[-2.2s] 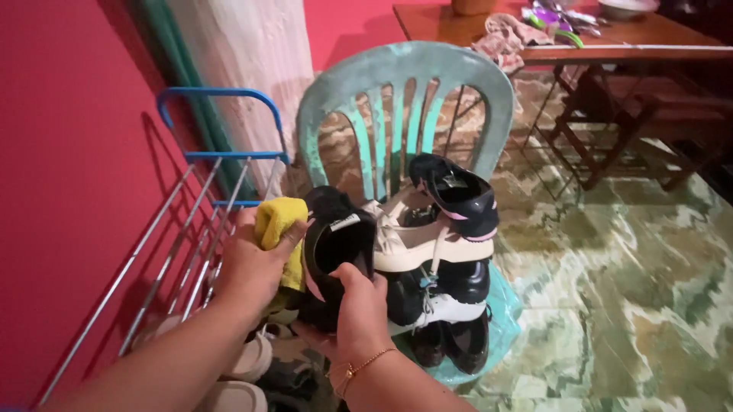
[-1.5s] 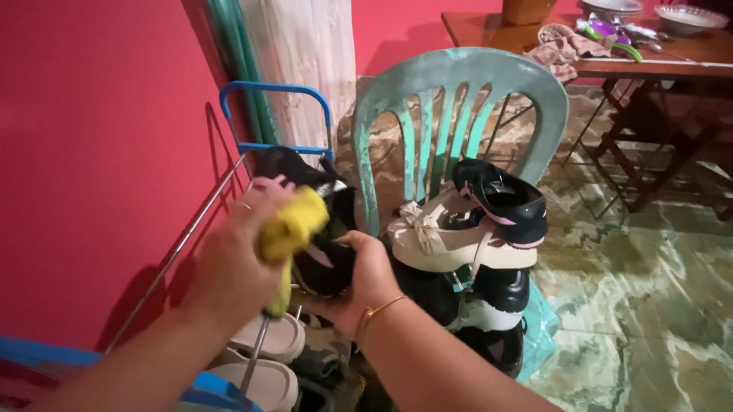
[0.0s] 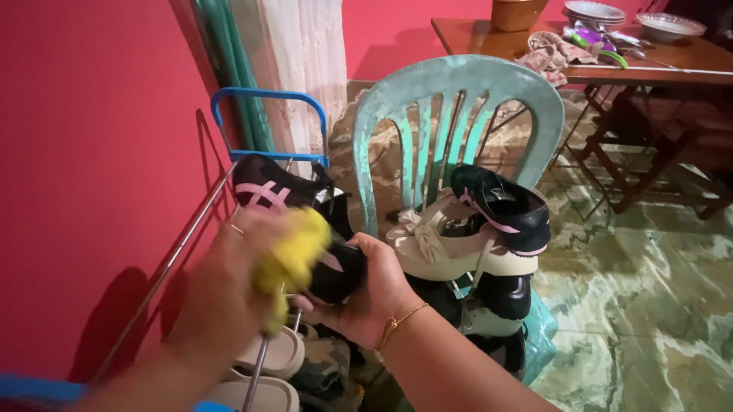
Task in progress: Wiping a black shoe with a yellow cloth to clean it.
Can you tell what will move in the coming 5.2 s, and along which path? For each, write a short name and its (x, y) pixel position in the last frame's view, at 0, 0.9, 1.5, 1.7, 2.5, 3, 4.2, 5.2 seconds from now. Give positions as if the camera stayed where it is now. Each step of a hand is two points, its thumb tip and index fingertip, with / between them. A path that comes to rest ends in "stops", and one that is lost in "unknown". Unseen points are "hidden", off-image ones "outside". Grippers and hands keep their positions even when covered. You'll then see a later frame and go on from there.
black sneaker with pink stripes: (307, 217) (286, 232) (294, 229) (298, 227) (297, 222) (299, 229) (302, 236) (309, 247)
yellow cloth: (291, 256) (208, 182) (227, 196) (247, 210) (241, 195) (239, 185) (234, 188) (258, 202)
left hand: (286, 275)/(299, 223) (199, 197)/(198, 165) (215, 217)/(213, 177) (235, 234)/(241, 184) (240, 216)/(234, 179) (246, 197)/(237, 166) (208, 200)/(229, 168) (232, 216)/(266, 183)
right hand: (348, 241)/(321, 248) (341, 253)/(314, 263) (349, 261)/(332, 264) (353, 262)/(340, 251) (341, 275)/(337, 215) (351, 272)/(337, 216) (354, 267)/(343, 222) (331, 257)/(371, 167)

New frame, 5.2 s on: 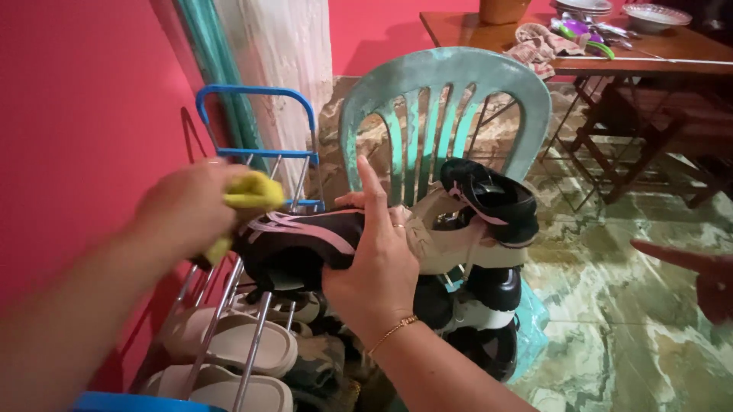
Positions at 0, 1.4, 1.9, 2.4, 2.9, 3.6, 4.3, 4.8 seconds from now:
black sneaker with pink stripes: (298, 243) (289, 221) (293, 231) (305, 230) (281, 219) (302, 192) (286, 202) (281, 208)
yellow cloth: (249, 199) (241, 195) (247, 205) (253, 198) (196, 171) (259, 200) (247, 203) (236, 185)
left hand: (222, 213)/(256, 180) (201, 213)/(236, 166) (207, 224)/(244, 177) (210, 217)/(252, 173) (181, 194)/(182, 152) (248, 231)/(251, 174) (232, 218)/(241, 180) (222, 203)/(226, 158)
right hand: (321, 253)/(359, 162) (320, 228)/(340, 136) (323, 240)/(344, 150) (333, 237)/(358, 150) (346, 234)/(340, 234) (346, 205)/(313, 214) (325, 211)/(297, 210) (318, 215)/(288, 218)

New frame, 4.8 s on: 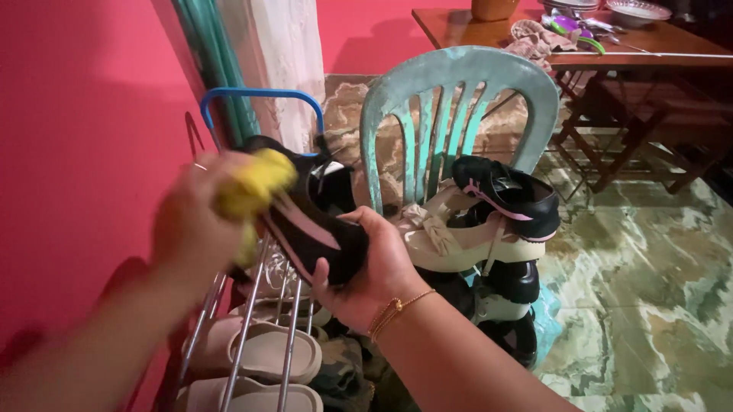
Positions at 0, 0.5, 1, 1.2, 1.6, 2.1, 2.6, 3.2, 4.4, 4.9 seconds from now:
black sneaker with pink stripes: (307, 213) (308, 211) (305, 208) (291, 209) (285, 199) (291, 205) (313, 222) (327, 235) (320, 243) (321, 246)
yellow cloth: (254, 190) (268, 201) (242, 174) (209, 155) (191, 145) (191, 144) (255, 165) (283, 187) (280, 201) (266, 203)
left hand: (240, 210)/(244, 162) (254, 230)/(258, 181) (230, 204)/(231, 154) (218, 163)/(193, 133) (203, 154)/(182, 132) (209, 149)/(185, 134) (216, 178)/(260, 137) (269, 194)/(294, 160) (247, 210)/(288, 182) (261, 202)/(280, 191)
right hand: (346, 218)/(313, 223) (348, 216)/(313, 222) (348, 225)/(317, 229) (344, 233)/(330, 239) (345, 235)/(339, 239) (345, 243)/(324, 210) (358, 258)/(339, 199) (368, 260)/(376, 173) (354, 252)/(375, 137) (355, 257)/(375, 138)

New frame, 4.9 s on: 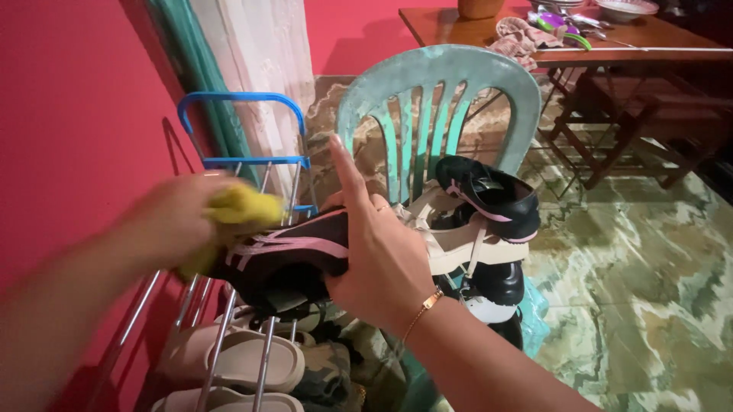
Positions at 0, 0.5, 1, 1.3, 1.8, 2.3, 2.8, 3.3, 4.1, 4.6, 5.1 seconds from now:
black sneaker with pink stripes: (286, 257) (283, 241) (280, 204) (297, 204) (295, 195) (293, 205) (259, 183) (283, 203) (259, 274) (256, 279) (256, 270)
yellow cloth: (238, 213) (189, 194) (173, 173) (276, 253) (269, 247) (233, 207) (195, 222) (166, 224) (226, 215) (216, 217) (206, 197)
left hand: (232, 212)/(253, 200) (203, 203)/(178, 193) (189, 177)/(161, 166) (267, 276)/(287, 224) (260, 267)/(277, 215) (228, 232)/(243, 195) (223, 230)/(205, 176) (180, 192)/(165, 216) (193, 255)/(221, 189) (176, 235)/(214, 185) (176, 238)/(201, 172)
right hand: (326, 267)/(338, 146) (350, 245)/(366, 140) (332, 222)/(305, 231) (345, 208)/(320, 223) (337, 192)/(305, 212) (327, 199)/(294, 215) (296, 172)/(289, 189) (308, 187)/(280, 214) (270, 272)/(276, 257) (271, 266)/(275, 262) (278, 259)/(281, 257)

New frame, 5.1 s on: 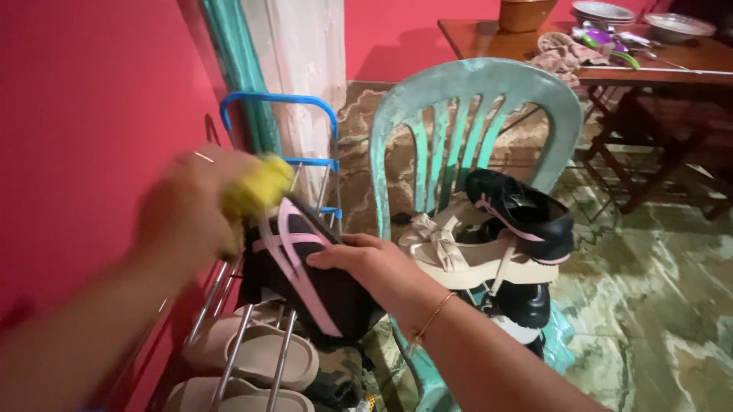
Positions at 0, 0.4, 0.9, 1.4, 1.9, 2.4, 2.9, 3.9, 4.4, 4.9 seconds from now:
black sneaker with pink stripes: (298, 265) (326, 285) (333, 288) (358, 287) (364, 275) (339, 279) (331, 294) (337, 281) (333, 260) (319, 256)
yellow cloth: (254, 190) (302, 232) (289, 199) (292, 184) (298, 171) (286, 187) (315, 264) (307, 220) (270, 166) (264, 144)
left hand: (223, 227)/(252, 166) (282, 259)/(313, 200) (267, 202)/(294, 179) (270, 197)/(293, 156) (268, 189)/(294, 146) (261, 203)/(284, 159) (300, 268)/(333, 233) (283, 236)/(316, 189) (246, 183)/(269, 143) (241, 163)/(258, 121)
right hand: (321, 257)/(320, 255) (340, 277)/(336, 268) (361, 290)/(356, 277) (385, 293)/(376, 286) (391, 291)/(379, 280) (363, 285)/(358, 272) (348, 285)/(344, 267) (364, 269)/(351, 271) (365, 258)/(352, 266) (358, 253)/(342, 263)

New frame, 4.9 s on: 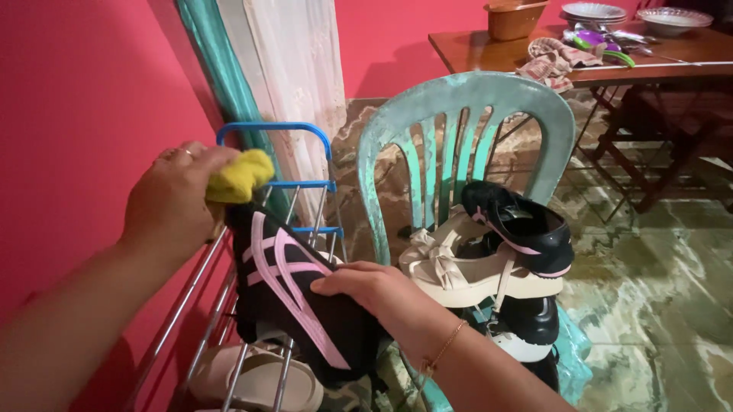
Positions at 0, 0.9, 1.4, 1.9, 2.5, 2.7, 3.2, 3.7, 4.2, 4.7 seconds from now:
black sneaker with pink stripes: (292, 286) (308, 299) (313, 304) (311, 289) (307, 232) (321, 220) (343, 175) (328, 178) (340, 208) (326, 230)
yellow cloth: (238, 179) (287, 236) (311, 271) (281, 232) (354, 317) (345, 296) (300, 264) (296, 297) (276, 284) (230, 238)
left hand: (218, 198)/(231, 157) (244, 257)/(292, 216) (259, 281)/(317, 242) (253, 248)/(296, 213) (295, 348)/(343, 283) (283, 311)/(341, 254) (283, 297)/(303, 224) (310, 295)/(305, 254) (304, 278)/(293, 241) (265, 238)/(231, 201)
right hand: (330, 281)/(317, 291) (344, 271)/(326, 281) (352, 298)/(337, 283) (351, 261)/(328, 273) (355, 252)/(339, 274) (359, 247)/(339, 273) (356, 197)/(357, 212) (364, 183)/(316, 203) (365, 220)/(332, 216) (345, 244)/(282, 248)

